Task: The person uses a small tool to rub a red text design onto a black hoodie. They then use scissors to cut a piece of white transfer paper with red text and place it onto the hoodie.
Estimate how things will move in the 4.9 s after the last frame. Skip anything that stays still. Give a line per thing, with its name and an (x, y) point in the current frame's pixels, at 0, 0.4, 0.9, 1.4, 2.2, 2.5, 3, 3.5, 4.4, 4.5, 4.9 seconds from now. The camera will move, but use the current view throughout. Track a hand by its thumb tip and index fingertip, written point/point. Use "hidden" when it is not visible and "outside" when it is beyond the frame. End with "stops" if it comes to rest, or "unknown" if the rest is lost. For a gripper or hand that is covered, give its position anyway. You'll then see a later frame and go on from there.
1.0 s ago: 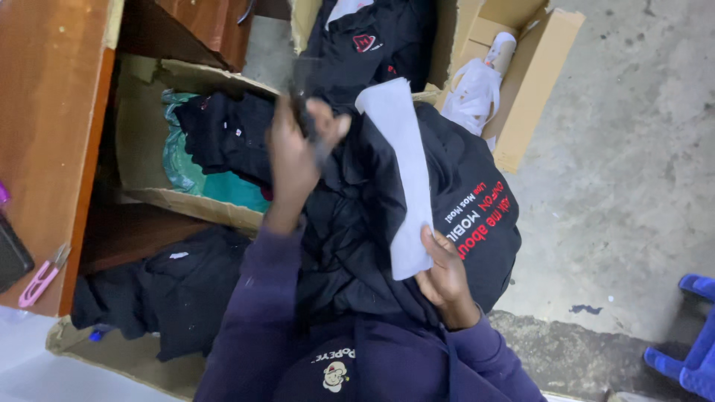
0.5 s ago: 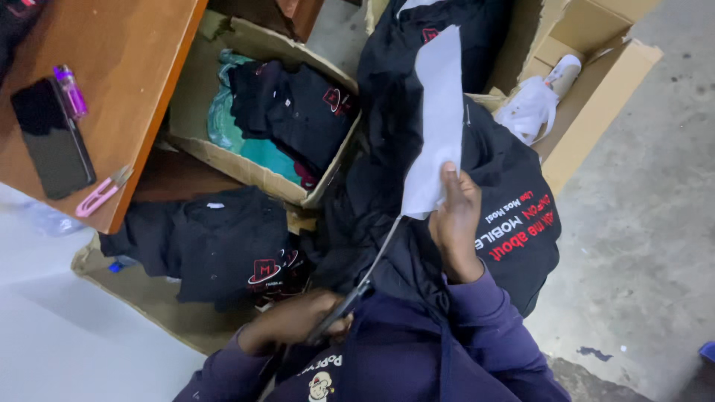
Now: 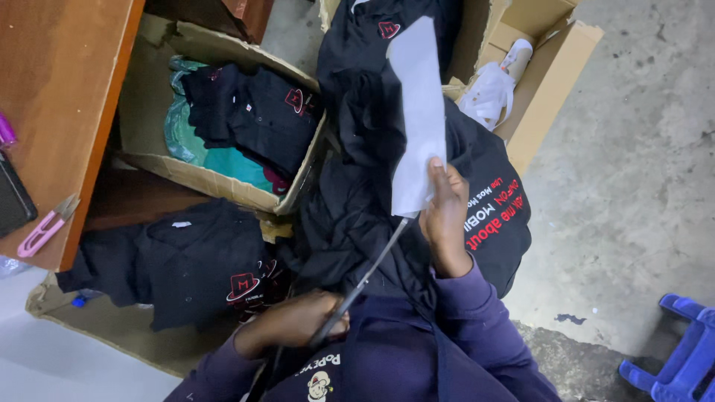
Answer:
black-handled scissors: (357, 288) (373, 258) (370, 222) (353, 171) (310, 62) (310, 50) (271, 148) (303, 177) (356, 206) (367, 256) (366, 249)
white paper with red text: (420, 117) (404, 129) (388, 138) (383, 149) (382, 145) (403, 143) (377, 177) (439, 180) (446, 185) (451, 185) (454, 186)
black hoodie with red and white text: (430, 201) (425, 196) (432, 195) (429, 188) (448, 174) (449, 163) (433, 186) (421, 205) (426, 198) stops
white paper offcut strip: hidden hidden hidden (396, 203) (513, 104) (501, 94) hidden hidden hidden hidden hidden
left hand: (347, 334)/(332, 337) (381, 295)/(379, 293) (391, 259)/(388, 270) (370, 208)/(378, 223) (355, 99)/(338, 89) (365, 100)/(350, 92) (347, 180)/(334, 168) (372, 222)/(365, 211) (364, 260)/(354, 256) (355, 295)/(343, 293) (351, 295)/(340, 286)
right hand: (436, 167)/(424, 174) (409, 188)/(400, 208) (403, 215)/(397, 237) (409, 223)/(405, 246) (518, 106)/(517, 120) (512, 99)/(502, 114) (407, 207)/(434, 192) (529, 165)/(532, 168) (404, 204)/(400, 215) (422, 199)/(415, 205) (418, 209)/(413, 228)

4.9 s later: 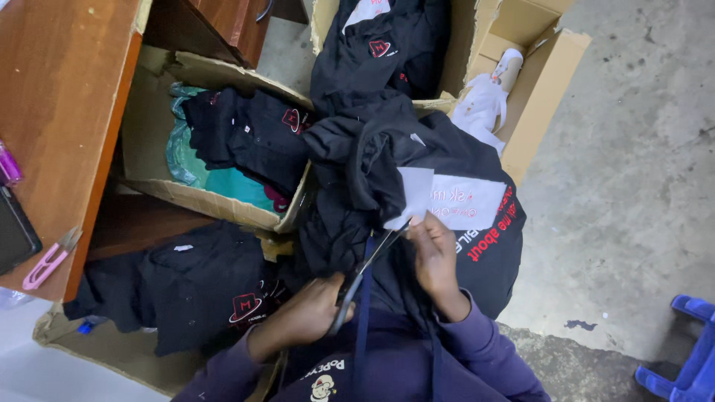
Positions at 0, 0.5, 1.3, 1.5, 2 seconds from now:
black-handled scissors: (366, 266) (376, 255) (359, 262) (366, 262) (372, 264)
white paper with red text: (449, 201) (449, 204) (453, 206) (455, 212) (448, 216)
left hand: (353, 313)/(342, 304) (357, 303)/(347, 292) (330, 296)/(326, 289) (337, 291)/(331, 290) (349, 300)/(340, 293)
right hand: (415, 226)/(411, 244) (404, 246)/(391, 246) (417, 246)/(414, 251) (414, 257)/(410, 261) (413, 262)/(419, 272)

